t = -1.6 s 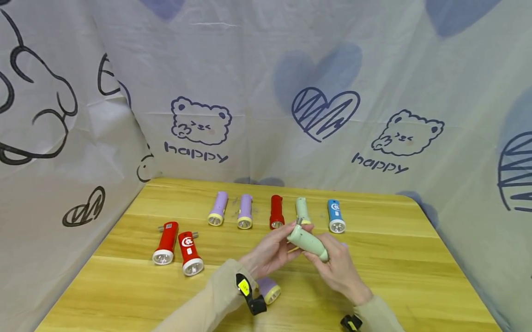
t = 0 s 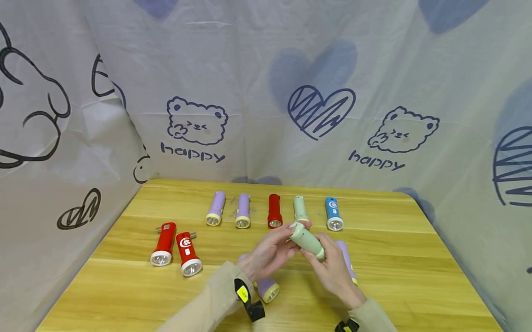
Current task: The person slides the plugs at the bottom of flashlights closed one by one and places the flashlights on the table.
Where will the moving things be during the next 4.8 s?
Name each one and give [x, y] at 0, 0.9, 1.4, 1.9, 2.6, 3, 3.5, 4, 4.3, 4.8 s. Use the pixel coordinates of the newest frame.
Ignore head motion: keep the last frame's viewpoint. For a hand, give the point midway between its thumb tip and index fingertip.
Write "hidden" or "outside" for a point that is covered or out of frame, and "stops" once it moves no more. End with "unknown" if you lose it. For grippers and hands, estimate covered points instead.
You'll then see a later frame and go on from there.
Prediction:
pale green flashlight: [309, 243] [310, 245] [309, 245] [307, 243] [303, 251] [297, 259] [305, 250] [306, 259] stops
left hand: [298, 223] [293, 229] [293, 227] [291, 227] [289, 224] [286, 227] [273, 228] [264, 236] [263, 237] unknown
right hand: [300, 241] [301, 243] [300, 242] [298, 242] [295, 249] [288, 257] [297, 249] [300, 259] stops

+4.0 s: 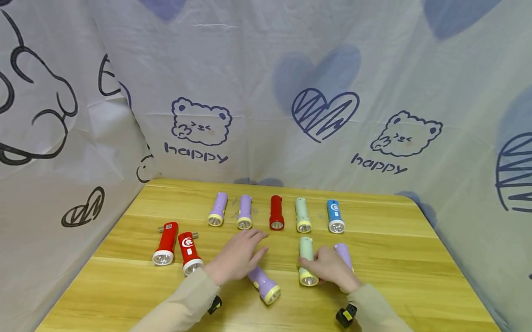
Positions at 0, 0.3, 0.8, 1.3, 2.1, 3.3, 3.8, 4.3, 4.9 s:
purple flashlight with yellow rim: [261, 279] [261, 279] [261, 279] [261, 279] [261, 279] [259, 279] [259, 278] [263, 270] [277, 255]
right hand: [302, 261] [301, 262] [303, 260] [305, 259] [270, 242] [252, 274] [254, 274] [255, 262] [267, 249]

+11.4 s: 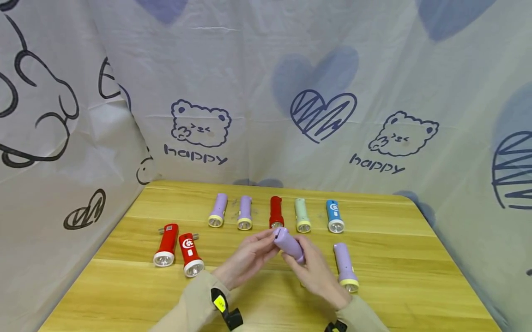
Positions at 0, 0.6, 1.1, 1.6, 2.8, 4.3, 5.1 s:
purple flashlight with yellow rim: [291, 247] [279, 244] [277, 242] [273, 241] [275, 260] stops
left hand: [276, 230] [266, 225] [259, 227] [249, 232] [247, 244] [199, 230] [205, 231]
right hand: [282, 243] [269, 240] [268, 231] [266, 233] [268, 254] [264, 244] [253, 247]

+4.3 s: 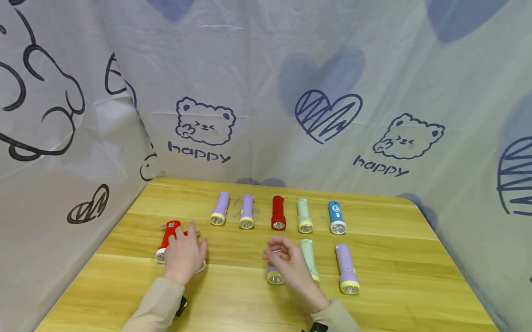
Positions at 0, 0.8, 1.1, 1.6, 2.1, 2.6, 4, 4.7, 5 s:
red flashlight with white logo: hidden [200, 250] [206, 248] [208, 249] [222, 245] [242, 242] [264, 243] [264, 247] [263, 248]
left hand: [201, 228] [207, 229] [210, 236] [210, 249] [229, 242] [249, 243] [264, 244] [263, 248] [264, 248]
right hand: [266, 244] [255, 246] [254, 247] [255, 250] [265, 249] [281, 232] [275, 222] [275, 226] [275, 228]

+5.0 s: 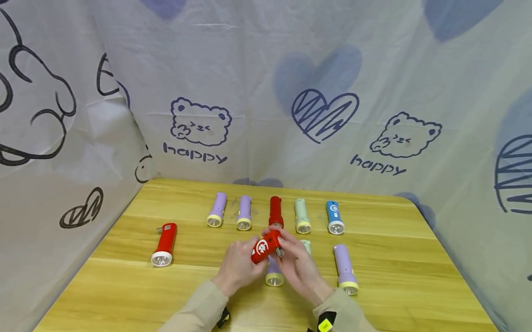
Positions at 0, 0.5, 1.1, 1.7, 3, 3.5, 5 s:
red flashlight with white logo: [260, 250] [262, 252] [263, 253] [266, 254] [262, 256] [264, 257] [243, 254]
left hand: [262, 250] [263, 252] [264, 253] [265, 251] [270, 246] [271, 250] [248, 248]
right hand: [272, 229] [273, 231] [274, 233] [278, 231] [275, 235] [275, 235] [294, 237]

